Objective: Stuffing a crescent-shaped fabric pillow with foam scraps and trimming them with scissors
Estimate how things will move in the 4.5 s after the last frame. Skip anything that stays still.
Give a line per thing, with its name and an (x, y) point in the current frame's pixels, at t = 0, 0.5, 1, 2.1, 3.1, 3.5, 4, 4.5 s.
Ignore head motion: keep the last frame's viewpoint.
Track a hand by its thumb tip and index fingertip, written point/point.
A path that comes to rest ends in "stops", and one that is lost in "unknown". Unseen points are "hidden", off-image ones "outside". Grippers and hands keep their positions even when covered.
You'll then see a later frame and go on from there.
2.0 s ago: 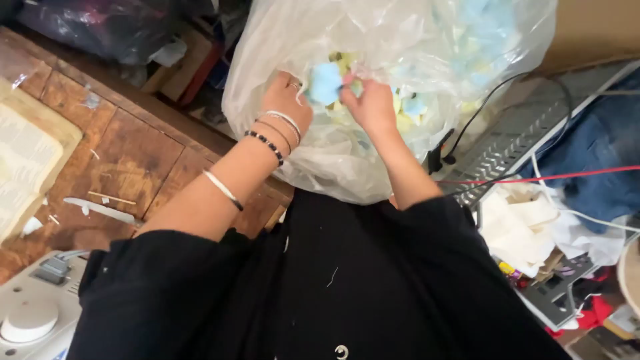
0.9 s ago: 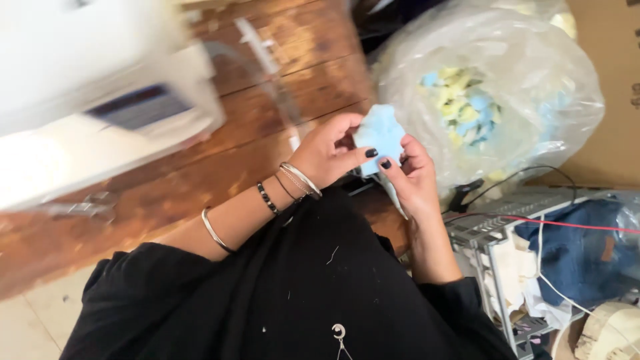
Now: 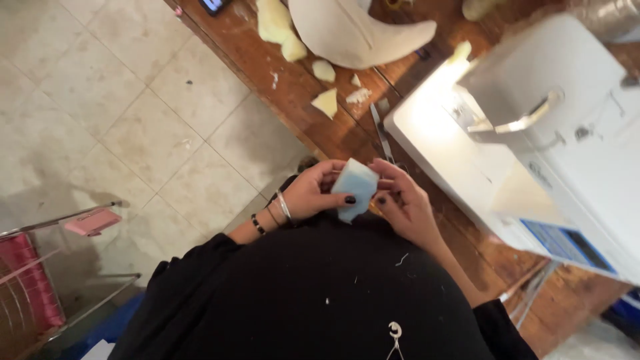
light blue foam piece: (354, 188) (303, 120) (251, 88) (282, 60) (278, 65) (283, 71) stops
metal scissors: (383, 140) (383, 140) (392, 167) (315, 145) (283, 133) (278, 130) (284, 133) (297, 141)
left hand: (354, 200)/(355, 167) (298, 125)/(306, 95) (239, 85)/(260, 68) (268, 74)/(275, 33) (270, 77)/(277, 58) (269, 87)/(275, 59) (271, 93)/(272, 64) (279, 90)/(281, 69)
right hand: (376, 197)/(377, 163) (311, 121)/(326, 97) (383, 195)/(388, 177) (268, 159)/(295, 141) (238, 155)/(261, 142) (237, 153)/(256, 139) (239, 155)/(258, 151) (252, 155)/(271, 159)

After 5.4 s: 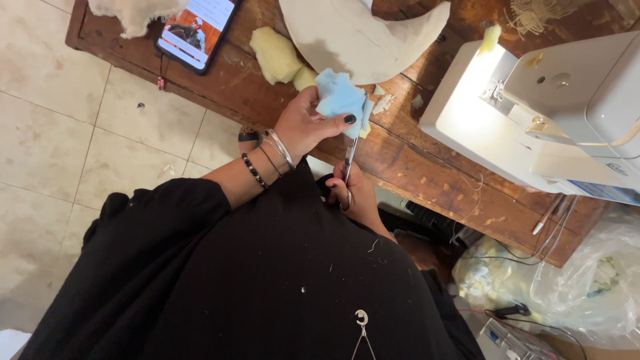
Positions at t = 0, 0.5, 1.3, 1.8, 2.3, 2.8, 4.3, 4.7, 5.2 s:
light blue foam piece: (341, 101) (337, 95) (355, 106) (344, 113) (346, 120) (349, 107) (359, 103) (355, 100) (372, 106)
metal scissors: (351, 152) (363, 153) (351, 169) (343, 167) (342, 168) (347, 166) (351, 170) (383, 88) (393, 130)
thin pale blue foam offcut: hidden hidden hidden hidden hidden hidden (310, 126) (402, 56) (402, 56)
left hand: (352, 121)/(335, 99) (336, 106)/(331, 71) (349, 113)/(338, 97) (338, 113)/(333, 106) (346, 116)/(331, 118) (336, 134)/(324, 127) (306, 131)/(305, 125) (340, 115)/(340, 94) (370, 120)/(375, 80)
right hand: (323, 180)/(334, 180) (350, 184)/(343, 167) (335, 208)/(352, 195) (329, 209)/(352, 201) (330, 215)/(348, 202) (329, 202)/(343, 192) (339, 217)/(350, 195) (355, 103)/(365, 96) (366, 146)/(390, 117)

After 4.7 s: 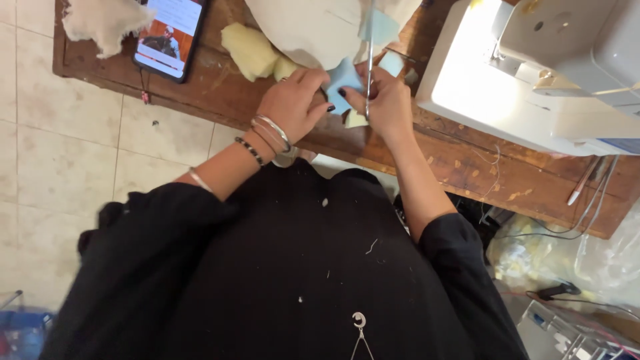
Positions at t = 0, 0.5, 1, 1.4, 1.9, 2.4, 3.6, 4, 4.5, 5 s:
light blue foam piece: (342, 86) (355, 89) (355, 68) (350, 69) (345, 66) (376, 93) (361, 84) (359, 84) (365, 94) (360, 90)
metal scissors: (370, 68) (382, 111) (363, 125) (359, 125) (360, 124) (434, 81) (353, 127) (352, 123) (360, 124) (408, 113)
left hand: (329, 103)/(326, 82) (352, 103)/(353, 60) (358, 91)/(339, 48) (360, 93)/(334, 57) (356, 87)/(330, 50) (359, 113)/(360, 54) (348, 97)/(341, 77) (345, 91)/(340, 64) (352, 102)/(350, 85) (356, 95)/(366, 74)
right hand: (343, 89)/(354, 80) (356, 132)/(376, 97) (341, 175)/(340, 139) (332, 170)/(338, 150) (327, 150)/(340, 156) (380, 101)/(391, 103) (331, 168)/(339, 162) (327, 166)/(335, 169) (337, 161)/(342, 163) (391, 142)/(375, 135)

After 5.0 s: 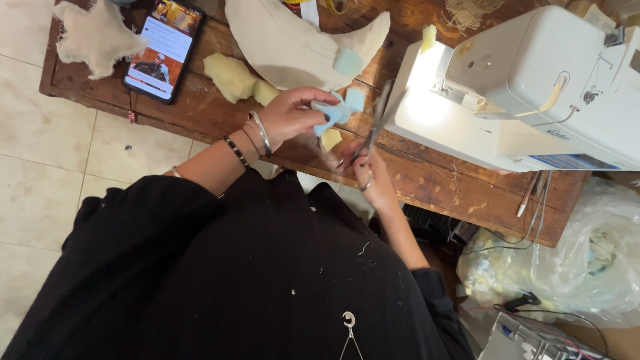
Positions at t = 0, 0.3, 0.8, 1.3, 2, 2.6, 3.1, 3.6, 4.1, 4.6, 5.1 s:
light blue foam piece: (331, 113) (333, 118) (327, 105) (325, 110) (320, 123) (323, 129) (323, 129) (326, 135) (330, 140) (332, 139) (337, 124)
metal scissors: (373, 133) (378, 116) (332, 155) (330, 148) (336, 156) (336, 155) (334, 151) (379, 127) (387, 108) (386, 104) (346, 151)
left hand: (328, 117)/(336, 100) (331, 133)/(337, 93) (319, 107)/(318, 88) (313, 114)/(315, 97) (320, 119)/(325, 105) (324, 127)/(319, 109) (328, 128)/(324, 110) (316, 137)/(327, 101) (332, 160)/(340, 118) (326, 149)/(319, 127) (335, 137)/(336, 107)
right hand: (359, 159)/(345, 154) (341, 146)/(343, 132) (321, 196)/(318, 170) (316, 185)/(326, 183) (326, 194)/(326, 176) (316, 187)/(332, 185) (315, 185)/(326, 180) (327, 165)/(346, 133) (346, 143)/(346, 136) (347, 136)/(347, 117) (320, 186)/(327, 174)

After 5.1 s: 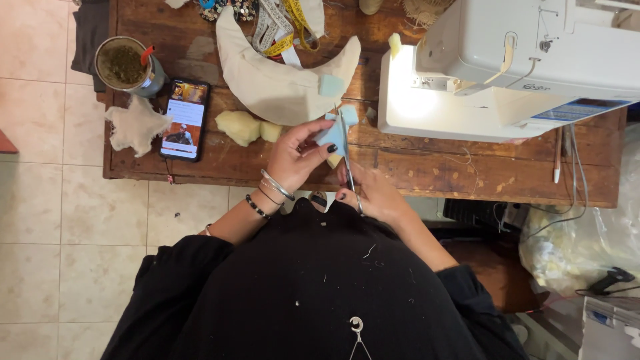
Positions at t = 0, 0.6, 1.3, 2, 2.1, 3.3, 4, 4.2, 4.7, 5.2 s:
light blue foam piece: (333, 137) (331, 138) (326, 160) (301, 169) (302, 167) (283, 61) (287, 70) (297, 78) (292, 74) (302, 95)
metal scissors: (347, 158) (346, 155) (350, 138) (398, 166) (402, 162) hidden (404, 157) stops
left hand: (334, 148)/(329, 124) (334, 145)/(324, 122) (328, 181)/(310, 132) (303, 177)/(296, 153) (307, 177)/(298, 153) (288, 87)/(275, 72) (276, 90)/(265, 83) (274, 91)/(265, 79) (282, 99)/(268, 79) (310, 115)/(291, 65)
right hand: (334, 195)/(339, 184) (332, 186)/(344, 187) (330, 177)/(333, 173) (408, 194)/(408, 165) (416, 187)/(414, 160) (287, 59)/(276, 34) (289, 66)/(284, 45) (302, 70)/(297, 50) (296, 74)/(291, 53) (311, 105)/(311, 64)

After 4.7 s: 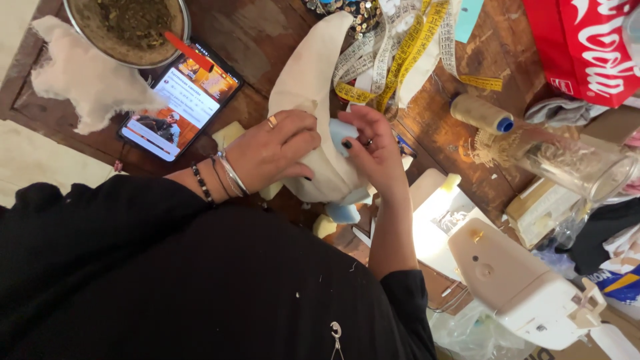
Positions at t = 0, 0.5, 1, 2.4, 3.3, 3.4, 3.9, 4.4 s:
light blue foam piece: (343, 135) (347, 212) (321, 245) (315, 258) (298, 233) (293, 233) (265, 200) (268, 201)
left hand: (319, 178)/(318, 138) (342, 245)/(360, 183) (318, 247)/(314, 223) (310, 283)/(318, 236) (290, 240)/(296, 222) (285, 238)/(291, 224) (253, 202)/(265, 193) (251, 201)/(274, 192)
right hand: (347, 143)/(357, 108) (347, 222)/(376, 182) (319, 267)/(333, 256) (312, 273)/(333, 249) (299, 247)/(304, 239) (298, 243)/(301, 239) (323, 245)/(326, 243) (307, 219)/(336, 206)

